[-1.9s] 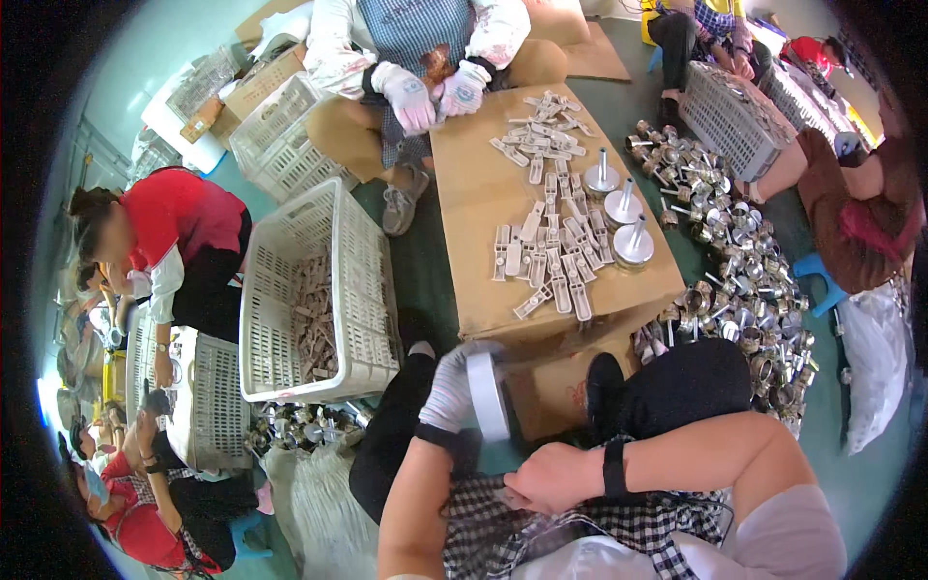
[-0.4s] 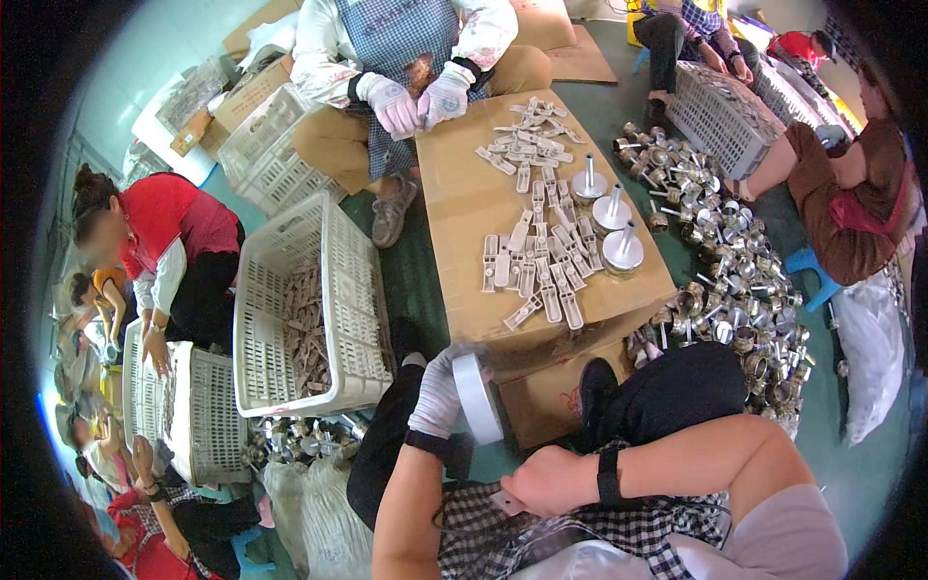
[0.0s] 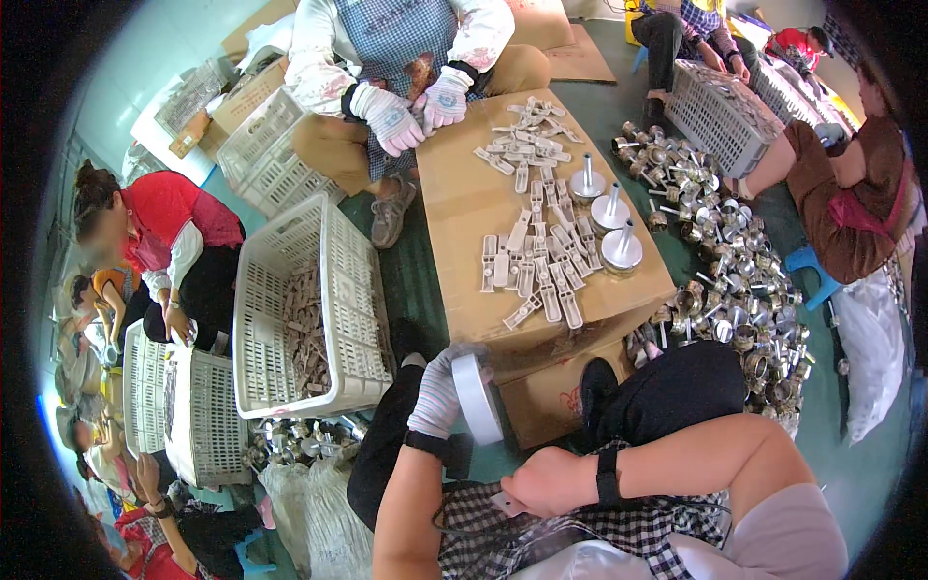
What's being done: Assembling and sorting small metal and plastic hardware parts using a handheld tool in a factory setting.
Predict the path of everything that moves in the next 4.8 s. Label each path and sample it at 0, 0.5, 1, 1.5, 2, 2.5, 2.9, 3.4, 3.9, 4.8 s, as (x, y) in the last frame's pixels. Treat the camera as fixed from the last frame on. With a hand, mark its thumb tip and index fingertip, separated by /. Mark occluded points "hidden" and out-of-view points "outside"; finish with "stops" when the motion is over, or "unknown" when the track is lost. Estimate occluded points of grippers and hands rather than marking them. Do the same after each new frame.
left hand: (486, 380)/(479, 359) (489, 382)/(482, 361) (492, 385)/(488, 361) (492, 383)/(485, 358) (475, 369)/(482, 358) (475, 370)/(482, 358) (497, 389)/(495, 366) (497, 392)/(495, 370) (480, 374)/(490, 366) (490, 385)/(490, 365)

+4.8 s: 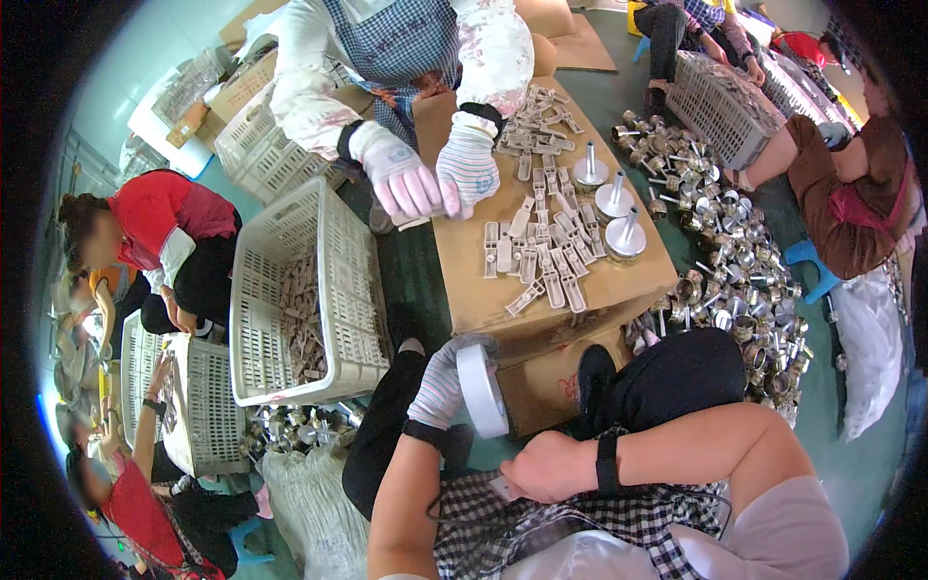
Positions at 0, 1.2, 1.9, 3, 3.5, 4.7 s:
roll of clear tape: (483, 390) (508, 412) (526, 416) (509, 418) (452, 301) (467, 264)
metal tape cutter: (508, 487) (514, 322) (472, 355) (509, 377) (486, 514) (515, 493)
left hand: (488, 370)/(488, 350) (512, 390)/(508, 367) (523, 393)/(525, 380) (508, 397)/(506, 373) (469, 272)/(452, 241) (443, 233)/(450, 222)
right hand: (526, 491)/(528, 477) (512, 325)/(510, 294) (500, 354)/(475, 353) (512, 375)/(492, 357) (489, 512)/(485, 493) (521, 496)/(525, 470)

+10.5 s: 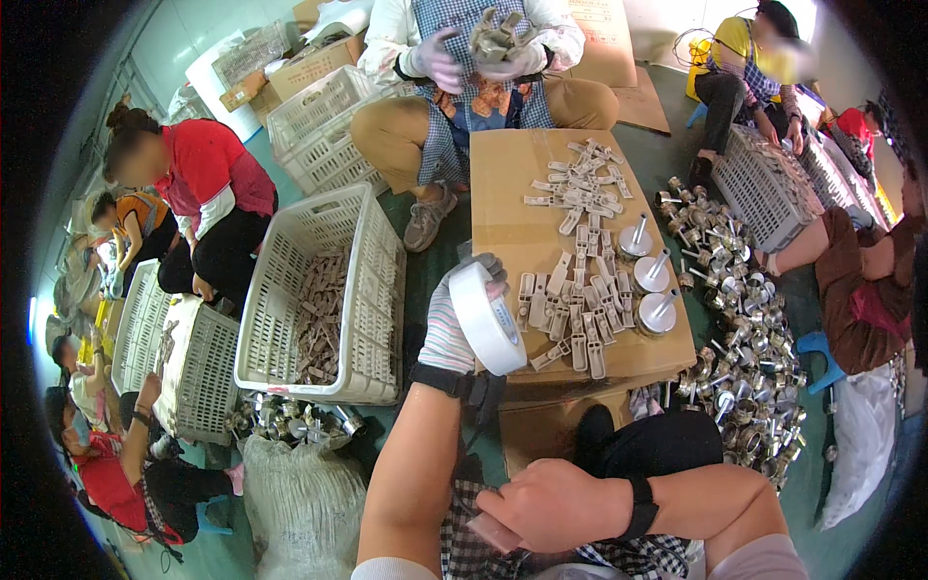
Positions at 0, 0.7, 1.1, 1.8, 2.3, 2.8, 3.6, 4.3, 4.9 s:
roll of clear tape: (487, 318) (482, 315) (481, 313) (491, 314) (489, 315) (493, 318) (468, 329) (467, 387) (491, 434)
metal tape cutter: (496, 532) (496, 529) (498, 527) (515, 525) (501, 527) (498, 526) (518, 426) (521, 488) (518, 481)
left hand: (483, 286)/(487, 265) (480, 284)/(481, 266) (470, 274)/(481, 265) (495, 282)/(487, 258) (498, 286)/(492, 265) (506, 289)/(502, 270) (486, 300)/(484, 281) (490, 366)/(495, 337) (503, 411)/(509, 395)
right hand: (508, 529)/(513, 512) (506, 528)/(513, 509) (505, 525)/(515, 507) (517, 522)/(527, 512) (512, 522)/(520, 508) (508, 522)/(518, 508) (501, 444)/(516, 407) (493, 484)/(482, 418) (506, 506)/(505, 465)

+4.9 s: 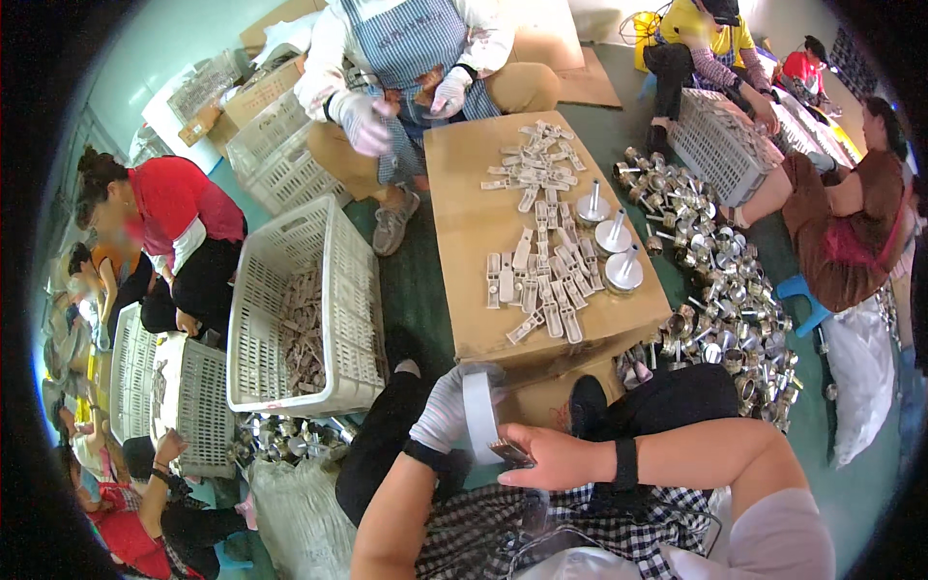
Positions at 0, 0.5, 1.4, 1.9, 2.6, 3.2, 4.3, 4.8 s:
metal tape cutter: (515, 457) (508, 466) (494, 442) (491, 450) (492, 451) (492, 451) (544, 324) (533, 266)
pile of beige plastic clips: (541, 280) (541, 280) (541, 280) (541, 280) (541, 280) (541, 280) (541, 280) (538, 248)
left hand: (489, 392)/(493, 376) (481, 386)/(492, 382) (471, 372)/(491, 371) (476, 379)/(488, 373) (479, 383)/(488, 373) (485, 391)/(490, 376) (483, 374)/(491, 368) (487, 376)/(496, 370)
right hand: (507, 483)/(500, 444) (514, 480)/(524, 456) (494, 461)/(485, 420) (496, 466)/(483, 421) (498, 467)/(482, 420) (499, 469)/(485, 422) (543, 308)/(529, 305) (515, 248)/(504, 236)

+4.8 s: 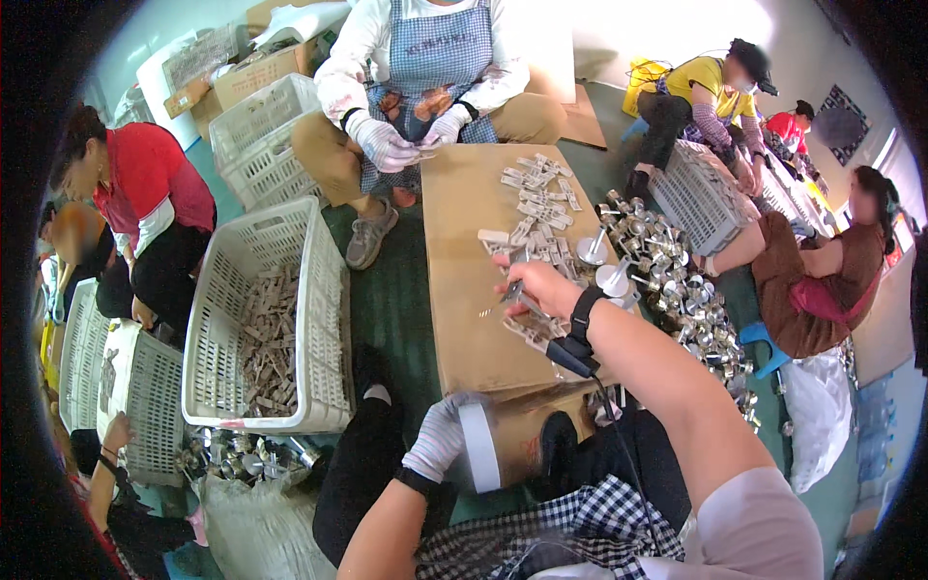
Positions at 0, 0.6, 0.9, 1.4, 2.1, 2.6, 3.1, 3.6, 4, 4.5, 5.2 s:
roll of clear tape: (477, 445) (475, 447) (464, 446) (444, 444) (425, 440) (432, 445) (448, 461) (450, 467) (455, 466) (451, 460) (424, 453)
metal tape cutter: (519, 299) (556, 348) (545, 310) (560, 427) (513, 426) (513, 426) (513, 426) hidden hidden hidden hidden
round metal cup with stem: hidden hidden hidden hidden (679, 396) (684, 390) (709, 284) (602, 215) (572, 200) (568, 193) (568, 193)
round metal cup with stem: hidden hidden hidden hidden hidden hidden hidden (627, 233) (600, 230) (571, 232) (525, 234)
pile of beige plastic clips: (534, 283) (561, 291) (541, 263) stops
left hand: (468, 407)/(477, 402) (477, 418)/(481, 405) (456, 409)/(466, 404) (448, 419)/(453, 405) (402, 408)/(416, 393) (426, 416)/(433, 421) (429, 416)/(443, 422) (436, 448)/(449, 453) (455, 446)/(461, 442) (440, 443)/(452, 447) (405, 439)/(425, 450)
right hand: (511, 280)/(496, 265) (546, 345)/(533, 348) (546, 290)/(540, 294) (582, 409)/(569, 427) (666, 407)/(678, 404) (681, 400)/(684, 390) (717, 298)/(717, 296) (602, 201)/(599, 197) (570, 188)/(571, 183) (579, 206)/(584, 179) (630, 345)/(625, 333)

